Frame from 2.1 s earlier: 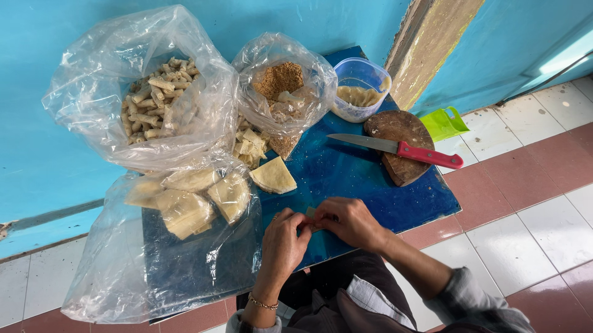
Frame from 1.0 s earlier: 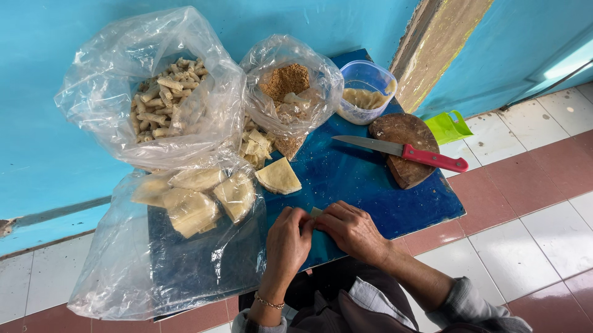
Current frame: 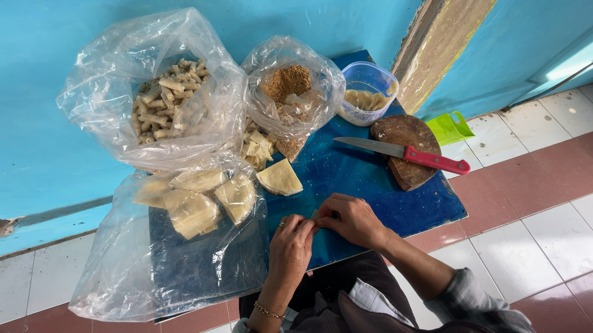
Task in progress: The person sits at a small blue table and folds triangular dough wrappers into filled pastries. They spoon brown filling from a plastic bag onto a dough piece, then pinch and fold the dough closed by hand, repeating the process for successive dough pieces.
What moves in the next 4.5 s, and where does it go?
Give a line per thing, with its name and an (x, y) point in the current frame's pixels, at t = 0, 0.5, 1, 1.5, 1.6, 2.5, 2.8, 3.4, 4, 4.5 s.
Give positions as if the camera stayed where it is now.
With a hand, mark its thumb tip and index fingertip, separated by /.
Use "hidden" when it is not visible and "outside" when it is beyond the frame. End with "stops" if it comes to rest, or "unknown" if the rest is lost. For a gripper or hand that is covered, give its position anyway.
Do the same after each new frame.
small filled dough wrapper: (314, 222) (316, 218) (315, 214) (312, 205) (313, 203) hidden hidden hidden hidden hidden
triangular dough wrapper: hidden hidden hidden hidden hidden hidden hidden hidden (312, 156) (323, 220)
left hand: (315, 228)/(313, 223) (314, 228)/(313, 221) (314, 221)/(312, 214) (306, 212)/(304, 202) (307, 209)/(304, 203) (273, 208)/(274, 195) (276, 206)/(281, 198) (275, 204)/(281, 196) (295, 212)/(287, 183) (309, 239)/(313, 222)
right hand: (319, 224)/(322, 217) (322, 226)/(319, 219) (332, 221)/(318, 207) (315, 216)/(311, 191) (315, 212)/(310, 192) (281, 188)/(278, 170) (290, 191)/(292, 176) (286, 180)/(289, 175) (316, 145)/(315, 144) (345, 243)/(332, 227)

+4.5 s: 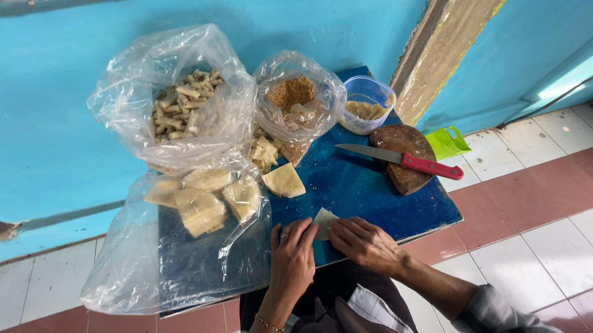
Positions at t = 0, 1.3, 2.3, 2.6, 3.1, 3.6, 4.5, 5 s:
small translucent plastic spoon: (299, 110) (299, 110) (299, 110) (299, 110) (298, 109) (299, 102) (338, 214) (334, 220)
left hand: (311, 242)/(315, 225) (316, 247)/(318, 231) (317, 248)/(318, 232) (317, 250)/(318, 232) (315, 251)/(318, 233) (318, 247)/(319, 232) (317, 229)/(309, 205) (321, 236)/(315, 207)
right hand: (346, 246)/(333, 231) (347, 197)/(337, 183) (357, 214)/(327, 207) (360, 233)/(332, 223) (311, 113)/(306, 109) (315, 100)/(309, 100) (370, 214)/(361, 208) (369, 233)/(359, 226)

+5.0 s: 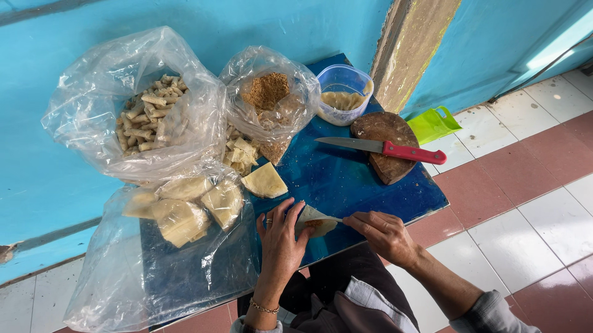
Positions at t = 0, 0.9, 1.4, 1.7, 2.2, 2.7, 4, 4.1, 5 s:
small translucent plastic spoon: (321, 216) (321, 216) (321, 216) (322, 218) (324, 216) (324, 211) (268, 105) stops
left hand: (311, 231)/(302, 203) (316, 225)/(309, 204) (307, 228)/(305, 213) (311, 227)/(310, 212) (312, 224)/(310, 209) (308, 229)/(305, 211) (303, 234)/(296, 232) (303, 232)/(296, 231) (307, 235)/(308, 229)
right hand: (358, 225)/(347, 219) (353, 227)/(345, 219) (353, 231)/(346, 220) (353, 234)/(346, 221) (356, 231)/(348, 217) (360, 218)/(352, 210) (329, 227)/(336, 220) (329, 227)/(335, 220) (319, 242)/(312, 227)

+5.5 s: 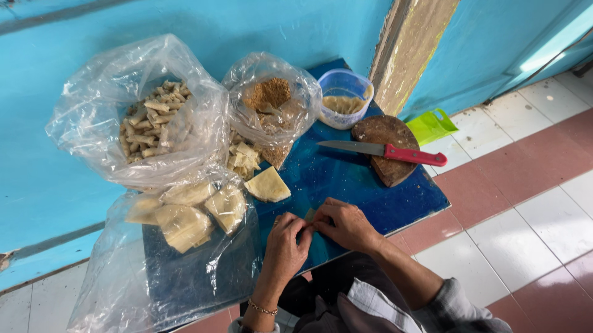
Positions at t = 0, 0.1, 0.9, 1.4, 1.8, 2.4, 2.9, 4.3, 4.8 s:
left hand: (310, 228)/(307, 229) (312, 229)/(307, 229) (311, 228)/(309, 225) (310, 219)/(308, 217) (310, 220)/(312, 218) (309, 219)/(310, 217) (309, 215)/(311, 209) (266, 198)/(263, 189) (264, 197)/(266, 190)
right hand: (315, 227)/(318, 223) (315, 226)/(319, 219) (314, 222)/(317, 217) (318, 220)/(316, 214) (318, 225)/(321, 216) (317, 225)/(319, 214) (323, 227)/(315, 213) (281, 192)/(280, 184) (280, 183)/(279, 179)

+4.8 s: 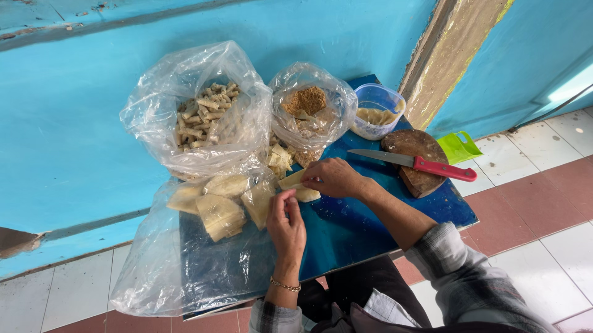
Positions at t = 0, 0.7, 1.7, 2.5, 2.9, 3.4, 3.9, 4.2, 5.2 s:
triangular dough wrapper: hidden hidden hidden (297, 183) (303, 177) (334, 175) (338, 229) (333, 229) (340, 231)
left hand: (292, 198)/(294, 191) (298, 196)/(305, 195) (289, 192)/(298, 194) (295, 191)/(298, 196) (299, 193)/(300, 198) (298, 192)/(301, 198) (319, 229)/(318, 219) (323, 249)/(320, 240) (324, 252)/(321, 245)
right hand: (307, 187)/(306, 184) (308, 192)/(305, 187) (296, 193)/(297, 186) (298, 186)/(298, 182) (303, 166)/(303, 167) (341, 182)/(341, 177) (350, 254)/(337, 239) (334, 248)/(333, 234) (369, 119)/(360, 107)

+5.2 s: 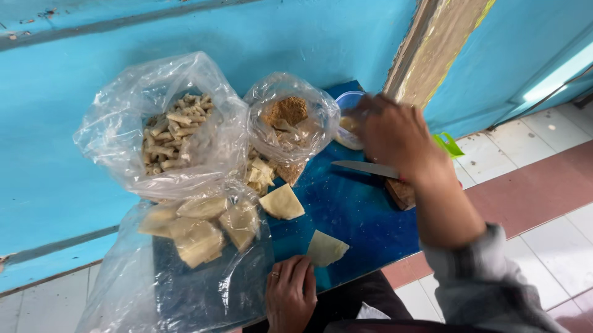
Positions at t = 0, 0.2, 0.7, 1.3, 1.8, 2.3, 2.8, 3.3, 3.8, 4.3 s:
small translucent plastic spoon: (284, 127) (284, 127) (287, 123) (290, 120) (286, 126) (300, 130) (335, 233) (330, 238) (333, 237) (321, 176)
left hand: (311, 268)/(308, 260) (317, 271)/(313, 259) (319, 271)/(315, 260) (318, 265)/(314, 259) (317, 264)/(314, 258) (316, 264)/(312, 256) (315, 255)/(303, 233) (322, 243)/(311, 225) (316, 252)/(308, 233) (312, 263)/(303, 256)
right hand: (352, 131)/(343, 119) (351, 128)/(347, 122) (291, 120)/(292, 118) (304, 116)/(306, 120) (293, 120)/(296, 125) (324, 134)/(319, 138) (359, 230)/(354, 227) (358, 242)/(350, 234) (361, 239)/(354, 233) (351, 174)/(344, 176)

